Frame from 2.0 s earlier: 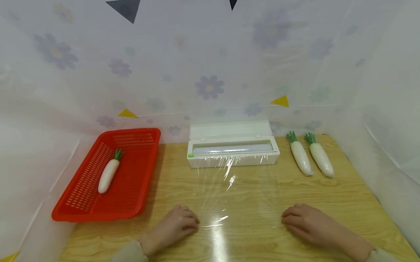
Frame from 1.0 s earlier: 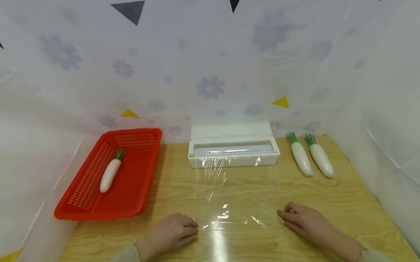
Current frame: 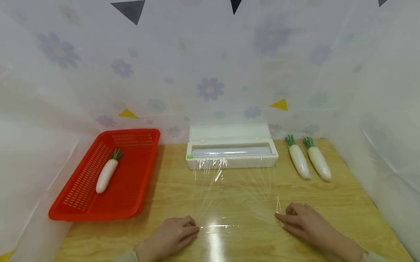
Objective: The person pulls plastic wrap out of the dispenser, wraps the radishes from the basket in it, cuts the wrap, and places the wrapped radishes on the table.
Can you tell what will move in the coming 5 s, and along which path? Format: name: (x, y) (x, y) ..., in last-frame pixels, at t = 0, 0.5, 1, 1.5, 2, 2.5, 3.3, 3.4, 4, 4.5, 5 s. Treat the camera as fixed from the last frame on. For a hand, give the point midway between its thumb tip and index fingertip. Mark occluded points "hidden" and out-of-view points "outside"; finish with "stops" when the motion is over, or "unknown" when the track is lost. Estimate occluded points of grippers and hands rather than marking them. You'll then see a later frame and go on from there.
white radish with green leaves: (108, 173) (108, 173) (108, 173) (108, 173) (109, 174) (111, 174) (115, 174) (114, 172) (118, 160) (140, 156) (185, 168)
left hand: (200, 234) (196, 219) (145, 149) (113, 146) unknown

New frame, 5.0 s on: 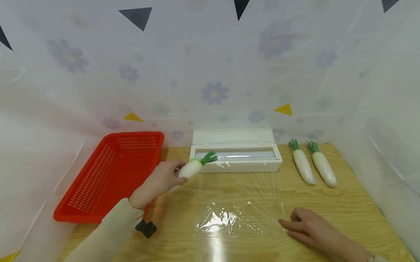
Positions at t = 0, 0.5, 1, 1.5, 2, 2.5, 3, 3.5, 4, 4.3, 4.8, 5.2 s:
white radish with green leaves: (188, 170) (224, 196) (246, 204) (245, 207) (245, 205) (243, 205) stops
sheet of clear plastic wrap: (238, 201) (239, 203) (239, 200) (239, 200) (239, 201) (239, 201) (240, 201) (239, 201) (239, 201) (239, 199) (239, 193) (239, 190)
left hand: (189, 174) (223, 198) (244, 203) (244, 206) (244, 204) (244, 205) (241, 203) (215, 226) (211, 233) (212, 233) (211, 215) (211, 200)
right hand: (285, 228) (285, 228) (285, 227) (286, 227) (285, 228) (285, 227) (288, 231) (286, 239) (288, 233) (286, 223) (283, 208) (282, 201)

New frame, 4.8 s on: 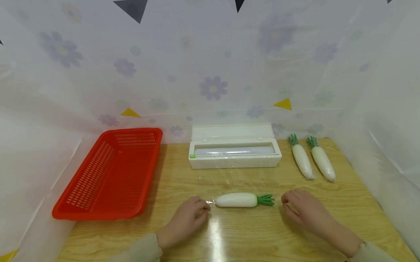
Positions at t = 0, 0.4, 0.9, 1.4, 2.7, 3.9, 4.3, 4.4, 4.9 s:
white radish with green leaves: (240, 200) (240, 200) (240, 200) (240, 200) (240, 193) (241, 182) stops
sheet of clear plastic wrap: (238, 188) (239, 185) (237, 184) (236, 187) (241, 180) (240, 175) stops
left hand: (211, 211) (211, 196) (208, 195) (209, 191) (236, 195) (232, 183) (231, 180) stops
right hand: (283, 203) (281, 196) (280, 192) (275, 191) (251, 196) (253, 183) (253, 180) (253, 180) (254, 176)

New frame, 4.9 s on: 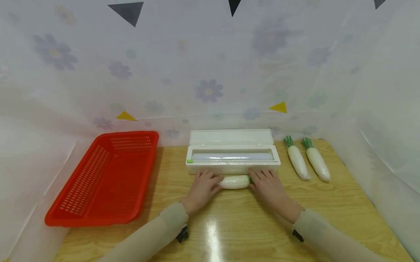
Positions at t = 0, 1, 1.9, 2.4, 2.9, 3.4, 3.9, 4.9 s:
green slide cutter: (190, 161) (190, 161) (190, 162) (195, 161) (213, 160) (234, 159) (257, 157) (269, 157)
left hand: (226, 182) (199, 163) (196, 160) stops
right hand: (251, 178) (237, 168) (194, 162) (199, 162) (214, 161) (238, 159) (260, 158) (275, 158)

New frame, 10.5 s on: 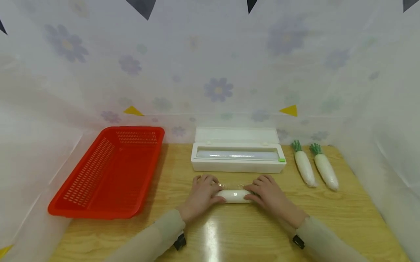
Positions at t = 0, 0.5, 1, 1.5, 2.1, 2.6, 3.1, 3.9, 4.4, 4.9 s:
white radish with green leaves: (236, 196) (236, 193) (234, 190) (234, 188) (235, 186) (235, 187) (238, 202) (238, 196) (238, 195) (237, 192)
sheet of clear plastic wrap: (234, 193) (235, 192) (233, 190) (232, 188) (234, 186) (234, 187) (237, 202) (237, 196) (237, 195) (236, 192)
left hand: (227, 196) (224, 193) (224, 191) (223, 190) (223, 188) (222, 189) (222, 204) (223, 198) (223, 195) (223, 193)
right hand: (246, 194) (248, 190) (244, 190) (244, 187) (245, 186) (247, 187) (251, 202) (253, 196) stops

